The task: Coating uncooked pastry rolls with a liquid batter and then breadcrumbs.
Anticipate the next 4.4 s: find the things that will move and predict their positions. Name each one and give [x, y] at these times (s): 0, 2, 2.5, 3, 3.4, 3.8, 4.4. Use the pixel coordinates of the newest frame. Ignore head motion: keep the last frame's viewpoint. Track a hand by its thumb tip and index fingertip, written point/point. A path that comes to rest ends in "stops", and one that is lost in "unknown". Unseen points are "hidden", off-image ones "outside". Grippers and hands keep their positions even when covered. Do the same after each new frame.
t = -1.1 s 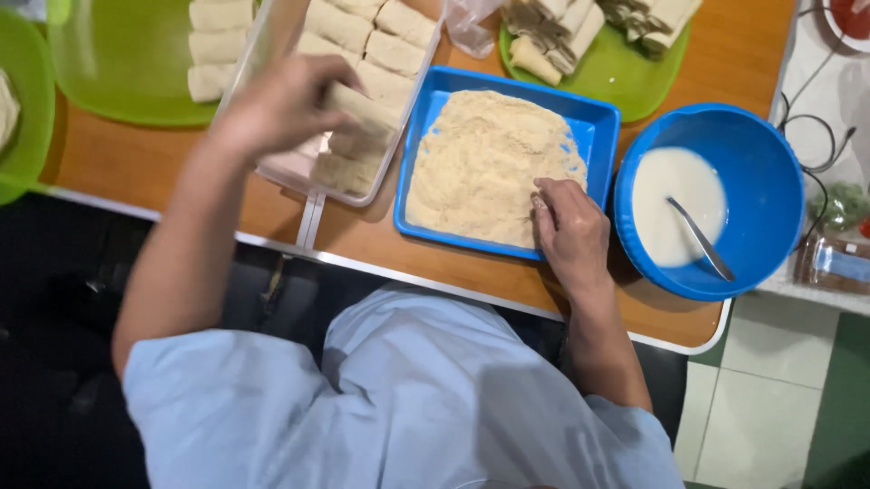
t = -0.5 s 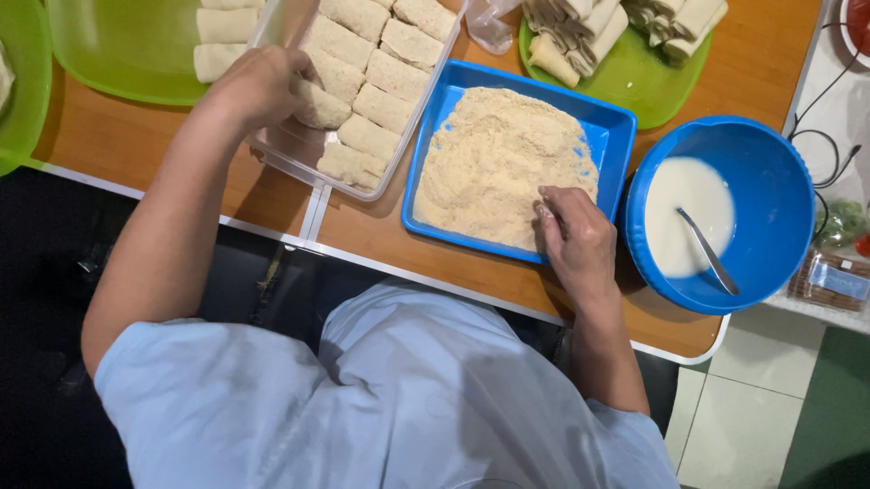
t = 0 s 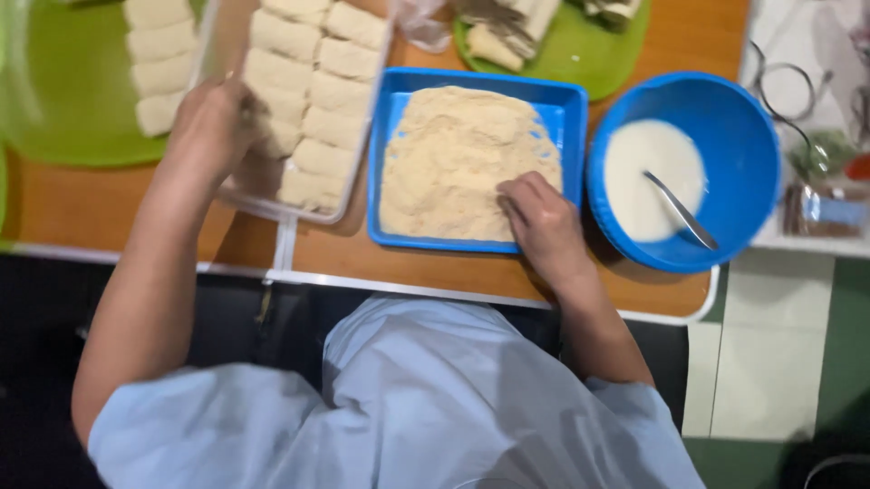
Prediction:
breadcrumb-coated pastry roll: [270, 134] [410, 124] stops
pale pastry roll: hidden hidden hidden [652, 34] [676, 119] [679, 122] [672, 122]
metal fork: [678, 209] [678, 209] [678, 209] [678, 209] [669, 203] [654, 205] [685, 211]
right hand: [501, 202]/[501, 192] [513, 217]/[512, 209] [515, 224]/[513, 221] [517, 225]/[514, 220] [680, 213]/[678, 203] [690, 225]/[670, 205] [724, 231]/[706, 215]

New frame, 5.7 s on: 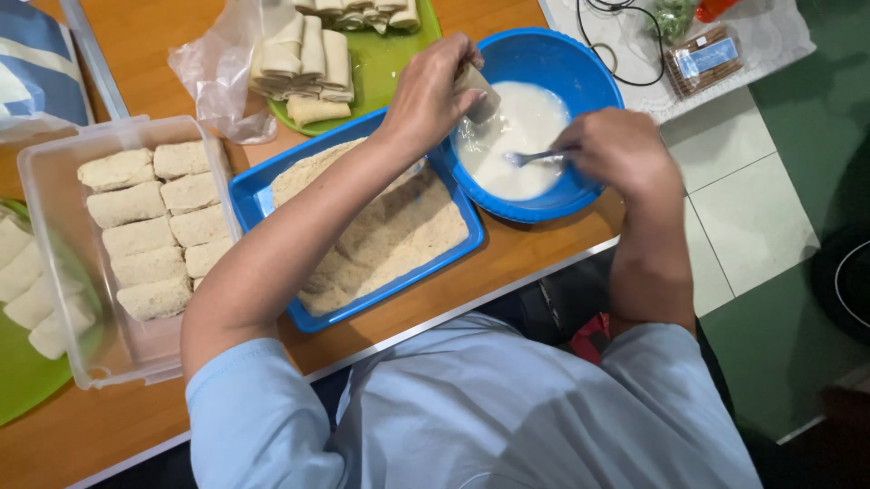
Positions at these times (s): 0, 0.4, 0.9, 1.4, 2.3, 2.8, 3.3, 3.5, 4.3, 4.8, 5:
pale pastry roll: [474, 92] [476, 93] [478, 93] [481, 96] [496, 96] [500, 140] [496, 131] [494, 127] [481, 135] stops
metal fork: [551, 153] [546, 140] [603, 126] [555, 119] [587, 129] [590, 111] [583, 112] [577, 112] [551, 138] [526, 142] [522, 146]
left hand: [484, 94]/[470, 62] [484, 93]/[472, 61] [487, 96]/[478, 64] [487, 97]/[480, 65] [501, 92]/[501, 61] [509, 117]/[517, 113] [496, 94]/[511, 85] [494, 84]/[512, 72] [478, 87]/[503, 68] [476, 90]/[501, 64] [479, 96]/[502, 66]
right hand: [571, 151]/[557, 147] [551, 149]/[544, 138] [624, 130]/[617, 130] [567, 123]/[555, 116] [622, 138]/[603, 125] [614, 120]/[603, 113] [615, 120]/[599, 111] [604, 125]/[595, 114] [574, 142]/[565, 137] [550, 150]/[537, 143] [550, 155]/[537, 150]

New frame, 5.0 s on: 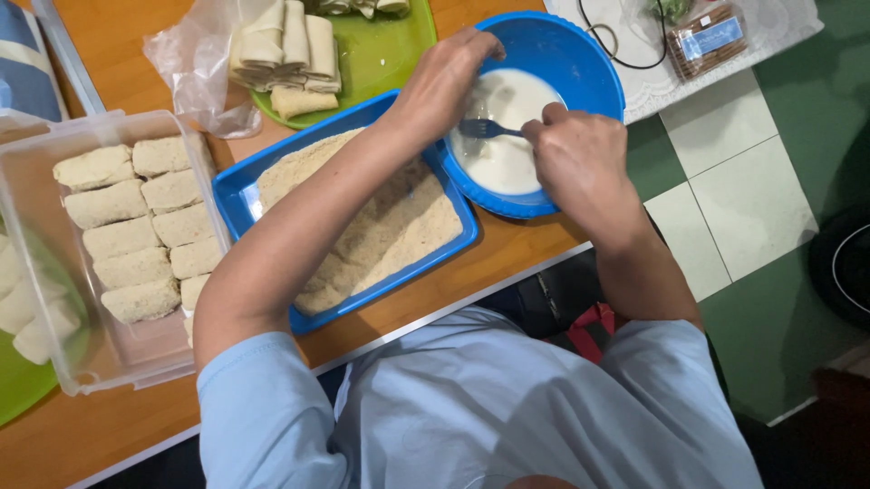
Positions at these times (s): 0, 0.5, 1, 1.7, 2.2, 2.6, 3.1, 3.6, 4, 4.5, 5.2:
pale pastry roll: [470, 122] [479, 123] [476, 128] [477, 134] [477, 153] [476, 153] [480, 157] [491, 144] [507, 126] [531, 103] [526, 105]
metal fork: [517, 133] [573, 120] [541, 127] [542, 137] [532, 151] [535, 157] [542, 165] [541, 129] [542, 138] stops
left hand: [472, 82]/[496, 50] [467, 80]/[495, 54] [469, 73]/[493, 52] [472, 83]/[494, 64] [473, 128]/[495, 103] [464, 149]/[490, 121] [461, 160]/[478, 130] [491, 141]/[501, 127] [514, 116]/[510, 111] [520, 100]/[534, 75] [524, 101]/[533, 77]
right hand: [546, 143]/[533, 138] [597, 121]/[586, 122] [567, 132]/[559, 125] [549, 145]/[542, 136] [552, 155]/[541, 148] [556, 160]/[544, 153] [562, 169]/[551, 158] [559, 137]/[548, 125] [548, 141]/[541, 137] [524, 131]/[535, 101] [521, 120]/[528, 103]

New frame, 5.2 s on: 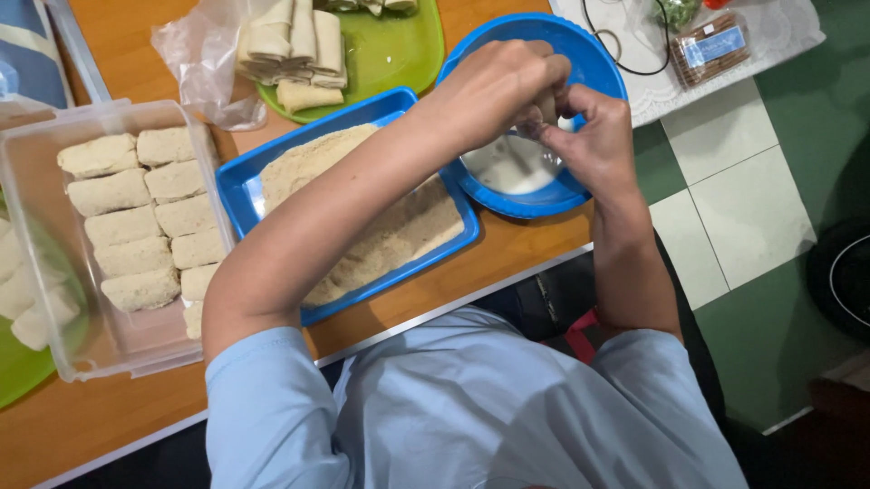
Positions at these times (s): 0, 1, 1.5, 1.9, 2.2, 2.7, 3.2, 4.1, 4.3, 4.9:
pale pastry roll: [538, 113] [532, 112] [344, 223] [332, 222] [332, 222] [335, 219] [337, 225] [351, 233] [355, 225] [345, 231]
left hand: [537, 109]/[548, 85] [516, 107]/[529, 87] [325, 239]/[321, 212] [311, 230]/[298, 203] [312, 207]/[278, 176] [296, 208]/[291, 168] [315, 230]/[310, 192] [336, 278]/[331, 228] [313, 264]/[279, 222] [320, 256]/[265, 211]
right hand: [532, 127]/[540, 111] [535, 133]/[541, 108] [363, 229]/[355, 202] [362, 187]/[350, 167] [344, 181]/[343, 149] [324, 198]/[309, 164] [369, 249]/[333, 214] [372, 269]/[341, 211] [365, 209]/[356, 163] [311, 213]/[289, 204]

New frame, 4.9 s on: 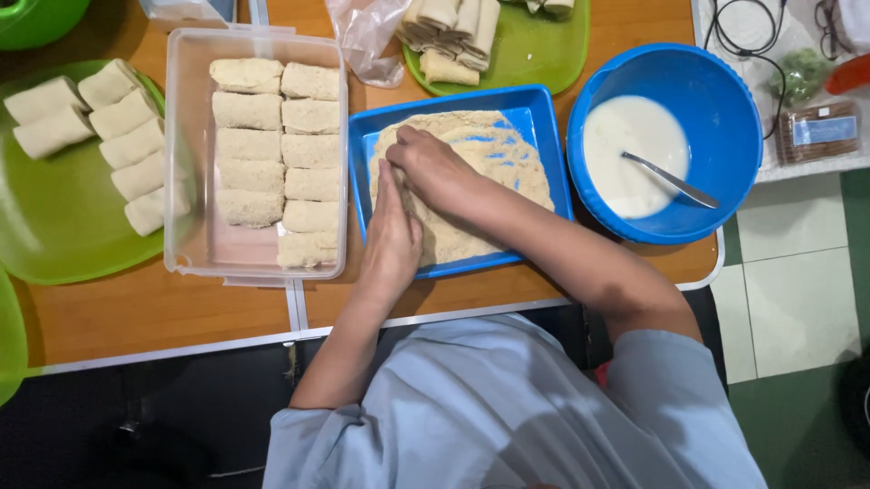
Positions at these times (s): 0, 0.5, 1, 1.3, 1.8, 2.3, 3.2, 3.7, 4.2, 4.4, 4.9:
pale pastry roll: [435, 201] [446, 201] [451, 205] [446, 206] [436, 206] [450, 196] [445, 194] stops
left hand: [408, 216]/[379, 160] [426, 220]/[422, 173] [431, 236]/[444, 188] [423, 230]/[428, 183] [417, 231]/[408, 174] [435, 262]/[410, 183] [421, 217]/[418, 170] [413, 217]/[428, 175] [417, 219]/[426, 195] [432, 249]/[418, 181] [400, 228]/[404, 195]
right hand: [410, 175]/[394, 161] [461, 215]/[443, 179] [455, 249]/[451, 177] [449, 247]/[448, 173] [435, 259]/[425, 187] [487, 243]/[493, 168] [464, 222]/[447, 170] [466, 196]/[456, 174] [490, 192]/[466, 154] [493, 222]/[479, 177] [488, 205]/[487, 196]

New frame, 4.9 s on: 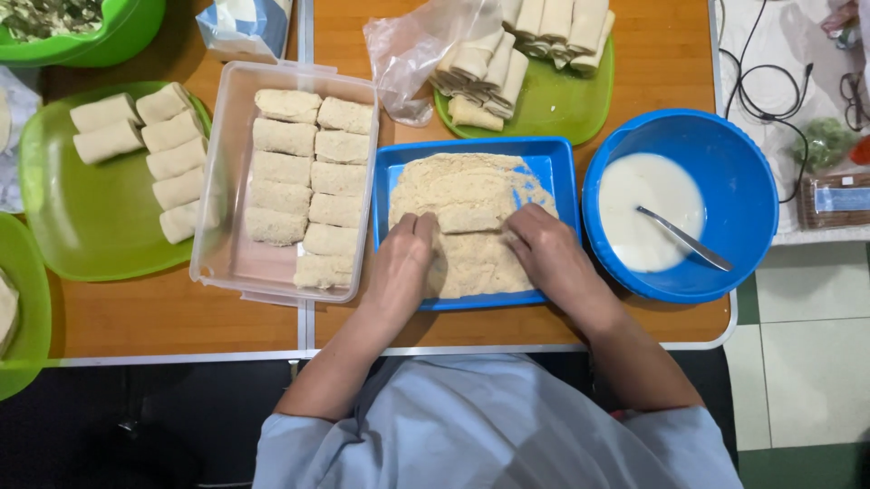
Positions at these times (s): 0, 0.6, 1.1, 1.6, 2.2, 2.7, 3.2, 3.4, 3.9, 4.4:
pale pastry roll: [470, 220] [460, 228] [453, 225] [468, 225] [463, 224] [460, 226] [479, 212] [490, 217] [485, 202] [485, 199]
left hand: [423, 253]/[429, 223] [443, 242]/[443, 204] [436, 242]/[439, 199] [445, 270]/[439, 203] [442, 250]/[444, 209] [449, 240]/[451, 200] [457, 266]/[450, 213] [447, 265]/[450, 220] [456, 236]/[466, 205] [463, 260]/[450, 201]
right hand: [508, 239]/[507, 230] [471, 264]/[462, 218] [458, 267]/[447, 215] [506, 257]/[496, 202] [484, 247]/[472, 216] [475, 235]/[463, 212] [499, 242]/[496, 220] [487, 284]/[469, 253] [505, 224]/[499, 212] [503, 266]/[507, 235]

